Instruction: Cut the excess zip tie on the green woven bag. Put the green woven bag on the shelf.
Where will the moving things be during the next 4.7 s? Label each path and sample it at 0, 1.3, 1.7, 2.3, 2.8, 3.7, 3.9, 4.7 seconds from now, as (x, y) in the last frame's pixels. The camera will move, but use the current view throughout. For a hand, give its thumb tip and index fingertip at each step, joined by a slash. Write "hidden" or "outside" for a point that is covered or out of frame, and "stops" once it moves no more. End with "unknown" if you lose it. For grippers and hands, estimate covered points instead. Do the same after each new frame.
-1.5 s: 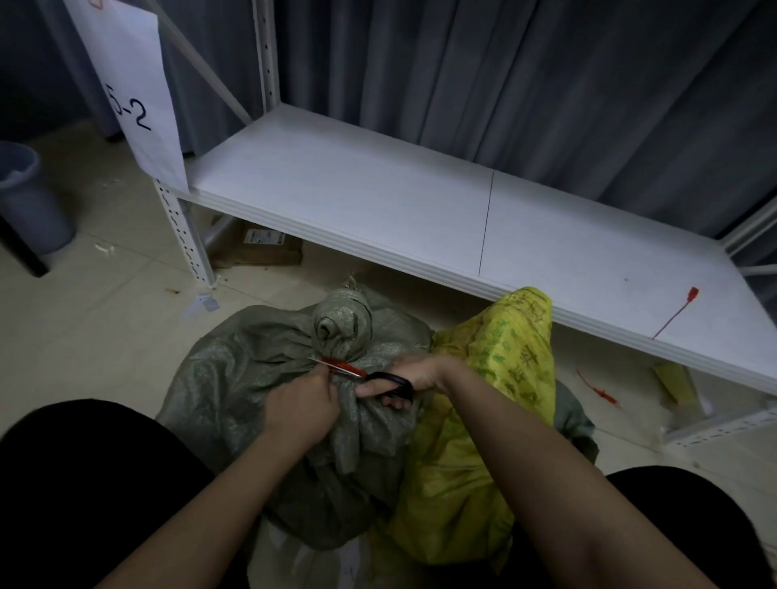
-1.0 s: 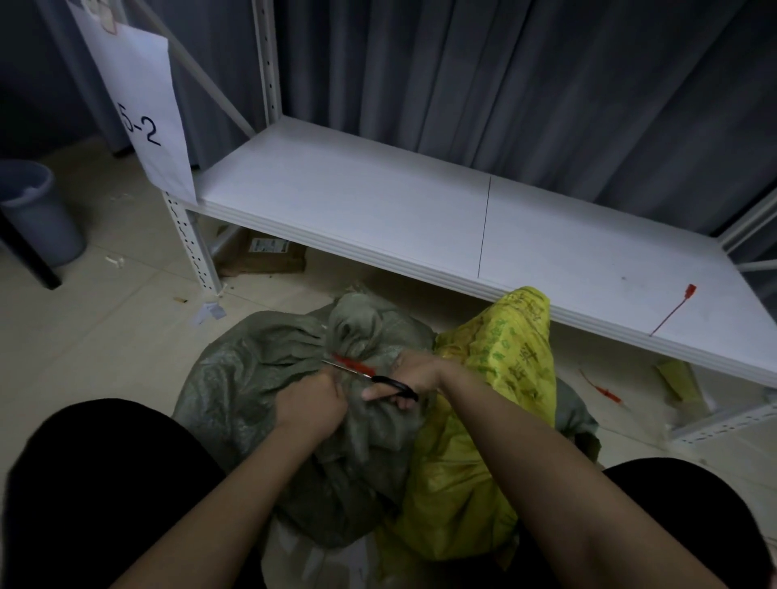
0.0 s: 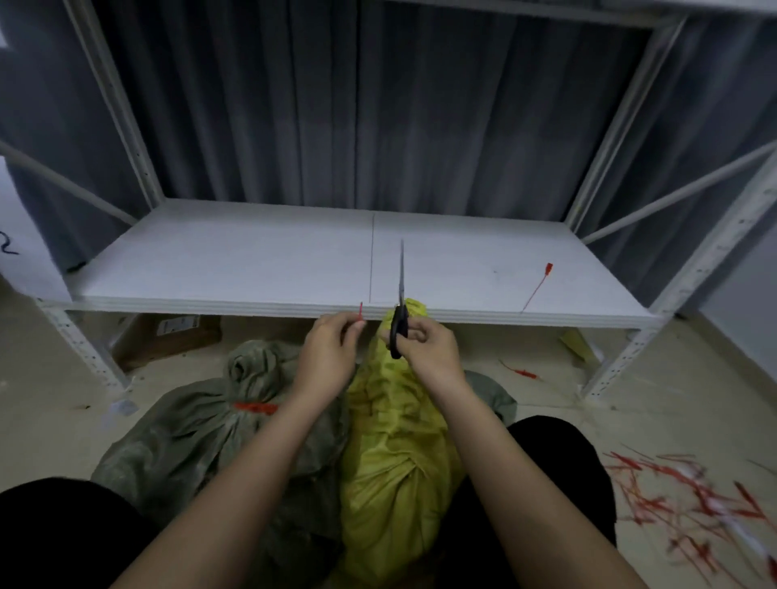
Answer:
green woven bag: (225, 468) (225, 468) (225, 468) (225, 468) (225, 468) (220, 449) (221, 456) (124, 392)
black-handled scissors: (401, 310) (597, 282) (600, 277) (593, 290) stops
thin red zip tie tail: (361, 311) (571, 294) stops
red zip tie: (256, 408) (256, 408) (256, 408) (256, 408) (256, 408) (280, 386) (254, 369) (131, 170)
left hand: (359, 322)/(360, 322) (539, 282)/(540, 287) (540, 276)/(541, 281) (497, 261)/(497, 257) (235, 333)/(223, 312) (234, 409)/(221, 393) (205, 375)/(191, 365) (23, 196)/(37, 165)
right hand: (382, 335)/(389, 330) (588, 294)/(601, 298) (598, 282)/(602, 288) (519, 266)/(512, 263) (303, 361)/(304, 340) (289, 384)/(301, 378) (293, 370)/(292, 363) (244, 203)/(232, 190)

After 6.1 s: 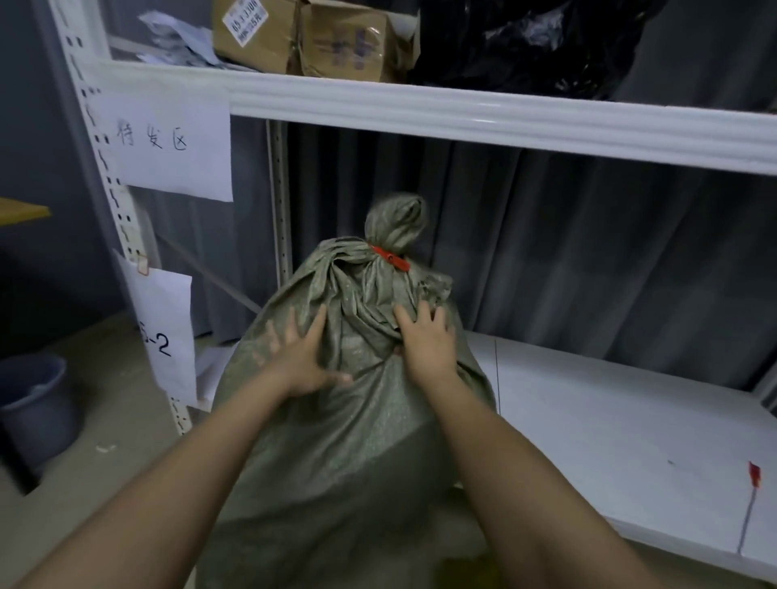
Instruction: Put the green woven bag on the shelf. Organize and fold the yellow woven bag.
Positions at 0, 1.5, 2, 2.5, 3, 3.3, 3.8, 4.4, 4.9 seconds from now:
green woven bag: (346, 407) (333, 312) (331, 323) stops
yellow woven bag: (467, 573) (467, 573) (467, 573) outside outside outside outside outside outside
red zip tie: (391, 257) (370, 219) (389, 237) hidden hidden hidden hidden hidden hidden
left hand: (353, 378)/(322, 303) (335, 345)/(330, 325) (421, 424)/(421, 406) outside outside outside outside outside outside
right hand: (408, 336)/(399, 298) (363, 354)/(359, 323) (453, 430)/(465, 401) outside outside outside outside outside/(586, 555) outside

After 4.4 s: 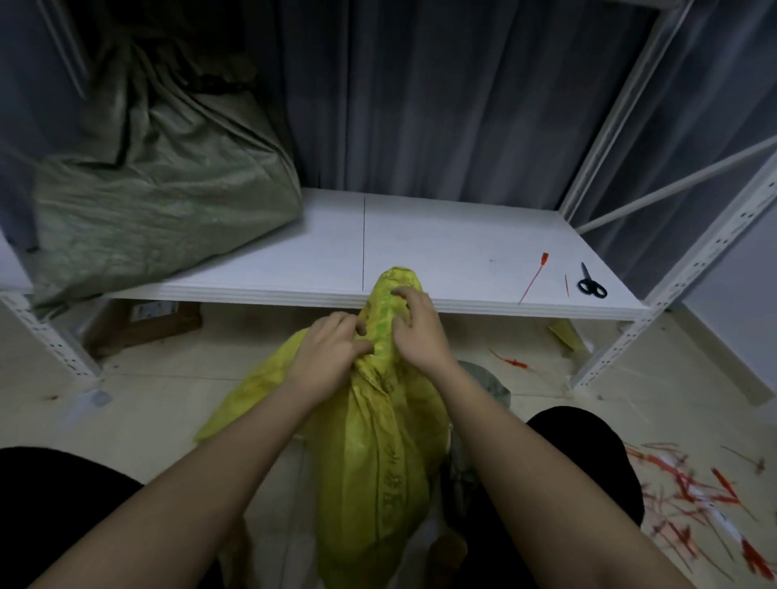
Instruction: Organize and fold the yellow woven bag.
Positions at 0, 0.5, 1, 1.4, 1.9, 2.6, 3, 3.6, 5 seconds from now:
yellow woven bag: (370, 431) (358, 455) (365, 458) (370, 431) (377, 338) (359, 345) (369, 297) (360, 312) (340, 304)
left hand: (355, 359)/(365, 359) (346, 373)/(348, 359) (349, 366)/(348, 362) (367, 322)/(337, 313) (342, 187)/(334, 166) (360, 207)/(358, 205) (377, 177)/(348, 144) (430, 183)/(378, 128) (394, 107)/(321, 103)
right hand: (398, 319)/(394, 295) (391, 396)/(392, 369) (407, 389)/(408, 387) (408, 348)/(405, 352) (457, 198)/(455, 183) (394, 204)/(386, 211) (428, 134)/(440, 126) (393, 142)/(395, 144) (353, 141)/(346, 124)

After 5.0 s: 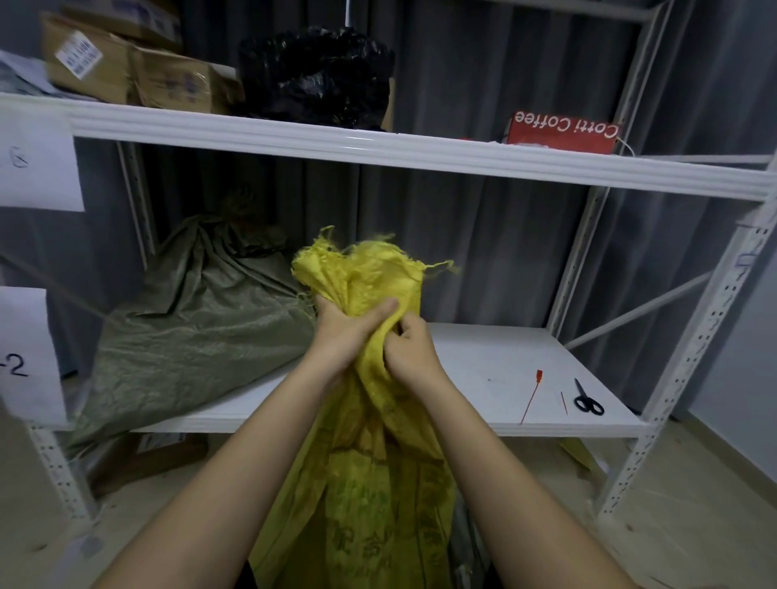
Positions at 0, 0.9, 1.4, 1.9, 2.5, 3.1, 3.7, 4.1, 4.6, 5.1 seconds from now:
yellow woven bag: (362, 449) (351, 404) (358, 414) (369, 441) (360, 477) (375, 462) (370, 465) (379, 484) (367, 486) (365, 493)
left hand: (398, 300)/(345, 287) (335, 210)/(311, 204) (397, 248)/(380, 226) (412, 276)/(408, 269) (406, 370)/(368, 320) (395, 346)/(394, 347) (410, 367)/(394, 344) (408, 379)/(347, 342) (386, 370)/(386, 357) (405, 403)/(388, 355)
right hand: (369, 318)/(364, 307) (374, 186)/(366, 185) (366, 213)/(369, 209) (339, 338)/(377, 284) (337, 287)/(354, 299) (410, 309)/(440, 324) (389, 313)/(389, 319) (370, 312)/(370, 323) (427, 377)/(439, 349) (424, 397)/(409, 375)

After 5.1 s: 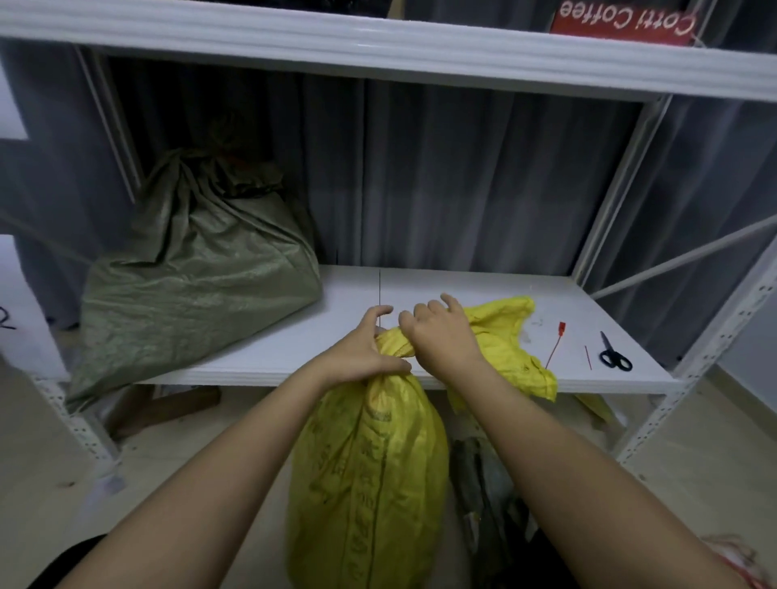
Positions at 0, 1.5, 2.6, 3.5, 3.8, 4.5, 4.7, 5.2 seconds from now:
yellow woven bag: (370, 461) (376, 492) (358, 495) (361, 499) (359, 509) (383, 502) (387, 506) (383, 526)
left hand: (415, 366)/(397, 310) (410, 410)/(408, 370) (411, 413)/(397, 377) (407, 416)/(397, 392) (399, 433)/(401, 400) (371, 409)/(380, 388) (373, 405)/(379, 384) (404, 410)/(402, 391)
right hand: (437, 357)/(421, 333) (435, 376)/(428, 371) (425, 381)/(422, 378) (422, 407)/(423, 396) (420, 412)/(416, 398) (392, 455)/(402, 404) (409, 438)/(413, 411) (364, 473)/(399, 412)

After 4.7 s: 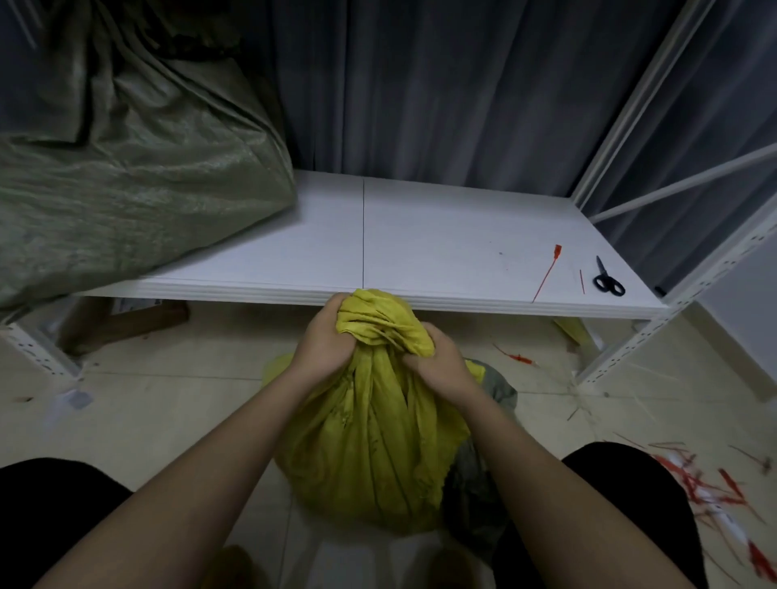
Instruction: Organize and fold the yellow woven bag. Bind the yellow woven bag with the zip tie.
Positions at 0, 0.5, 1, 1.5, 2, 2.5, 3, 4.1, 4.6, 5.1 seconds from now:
yellow woven bag: (370, 425) (366, 445) (390, 428) (425, 482) (446, 478) (444, 465) (442, 426) (436, 368) (434, 378) (439, 416)
red zip tie: (548, 271) (548, 271) (548, 271) (548, 271) (548, 271) (548, 271) (548, 271) (554, 259) (498, 261) (415, 279)
left hand: (356, 321)/(364, 299) (393, 327)/(390, 308) (439, 336)/(428, 324) (493, 431)/(462, 338) (490, 350)/(479, 321) (537, 366)/(492, 297) (475, 322)/(449, 301) (465, 293)/(441, 277) (467, 302)/(439, 285) (465, 335)/(436, 318)
right hand: (397, 357)/(401, 329) (346, 393)/(386, 330) (401, 340)/(405, 324) (428, 364)/(425, 343) (449, 394)/(477, 311) (445, 363)/(452, 330) (461, 348)/(463, 339) (545, 285)/(546, 282) (520, 290)/(517, 293) (469, 321)/(456, 322)

